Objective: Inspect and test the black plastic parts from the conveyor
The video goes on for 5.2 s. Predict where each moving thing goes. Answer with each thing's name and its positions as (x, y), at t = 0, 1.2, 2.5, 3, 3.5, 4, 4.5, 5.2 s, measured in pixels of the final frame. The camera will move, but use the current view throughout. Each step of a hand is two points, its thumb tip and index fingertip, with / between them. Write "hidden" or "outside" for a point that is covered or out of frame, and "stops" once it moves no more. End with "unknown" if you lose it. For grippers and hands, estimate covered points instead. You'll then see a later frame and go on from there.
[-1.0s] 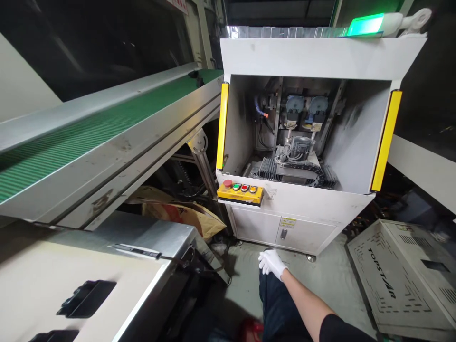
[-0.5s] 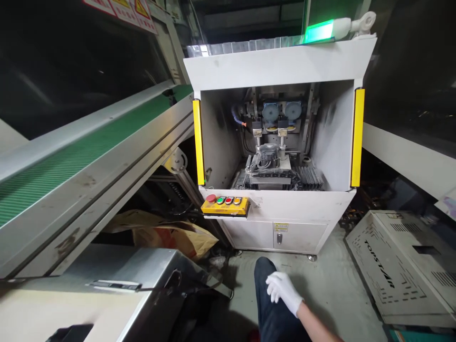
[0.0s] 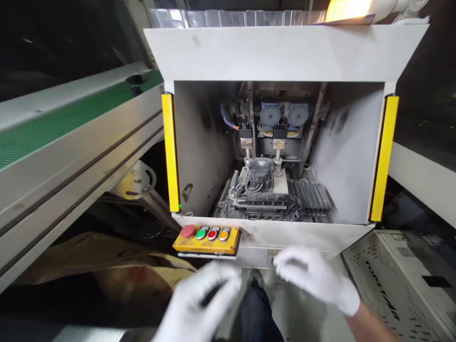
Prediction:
black plastic part: (245, 133) (244, 124) outside hidden hidden hidden hidden hidden
black plastic part: (280, 134) (277, 124) (230, 318) hidden hidden hidden hidden hidden
black plastic part: outside outside outside outside outside hidden (182, 258) (243, 125)
black plastic part: outside outside outside outside outside outside (278, 315) (274, 121)
right hand: (279, 270)/(274, 268) (267, 134)/(270, 133) (223, 314)/(229, 326) unknown

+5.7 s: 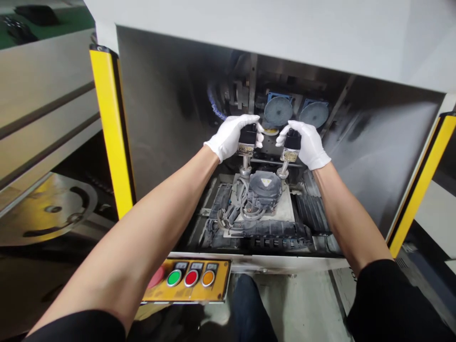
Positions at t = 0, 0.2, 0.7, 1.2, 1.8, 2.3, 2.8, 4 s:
black plastic part: (248, 134) (247, 131) (250, 133) (230, 170) hidden hidden hidden hidden
black plastic part: (293, 140) (284, 140) (273, 153) (275, 181) hidden hidden hidden hidden
left hand: (261, 112)/(259, 128) (257, 118)/(258, 129) (255, 117)/(258, 131) (222, 338)/(223, 341) unknown
right hand: (287, 115)/(284, 132) (288, 120)/(284, 134) (293, 121)/(286, 132) (199, 294)/(191, 271) (192, 266)/(190, 247) outside outside outside

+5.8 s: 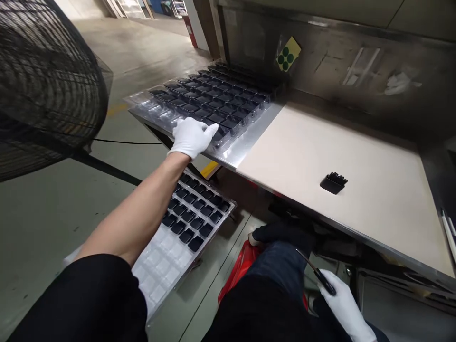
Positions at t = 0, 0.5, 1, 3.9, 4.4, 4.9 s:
black plastic part: (333, 182) (332, 183) (276, 244) hidden hidden hidden
black air blow gun: (324, 281) (350, 299) (346, 320) outside (405, 286) (405, 286)
right hand: (320, 283)/(315, 272) (345, 303)/(335, 288) (340, 319)/(344, 327) (445, 317)/(452, 311) (383, 301)/(385, 299) (310, 309)/(305, 327)

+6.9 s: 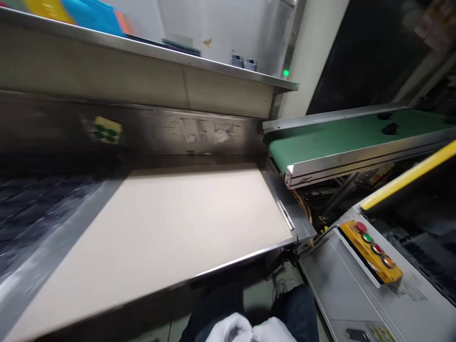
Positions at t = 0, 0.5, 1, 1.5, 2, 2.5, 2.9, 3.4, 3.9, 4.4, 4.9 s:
black plastic part: (385, 116) (385, 116) (385, 116) (375, 120) (376, 109) (322, 88) (238, 96) (242, 124) (243, 138) (228, 110) (233, 114)
black plastic part: (390, 128) (390, 128) (390, 128) (381, 122) (368, 113) (347, 98) (268, 88) (258, 104) (261, 137) (257, 98) (247, 97)

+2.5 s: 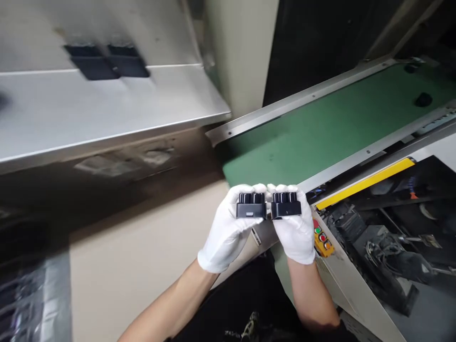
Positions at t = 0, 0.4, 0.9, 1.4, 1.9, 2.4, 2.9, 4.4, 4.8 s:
black plastic part: (251, 206) (124, 314) (157, 289) (173, 259) (127, 305) (136, 308) (145, 298) (111, 332) (129, 324)
black plastic part: (286, 205) (181, 283) (178, 282) (205, 238) (176, 279) (163, 291) (167, 288) (162, 307) (167, 310)
left hand: (268, 218)/(253, 192) (154, 314)/(135, 283) (178, 282)/(168, 257) (182, 260)/(190, 234) (154, 297)/(126, 258) (156, 291)/(132, 266) (161, 293)/(150, 265) outside/(119, 316) outside/(130, 312)
right hand: (285, 210)/(286, 188) (165, 303)/(187, 258) (183, 285)/(160, 257) (198, 243)/(200, 227) (164, 289)/(171, 249) (179, 284)/(137, 266) (181, 287)/(146, 266) outside/(156, 295) outside/(160, 306)

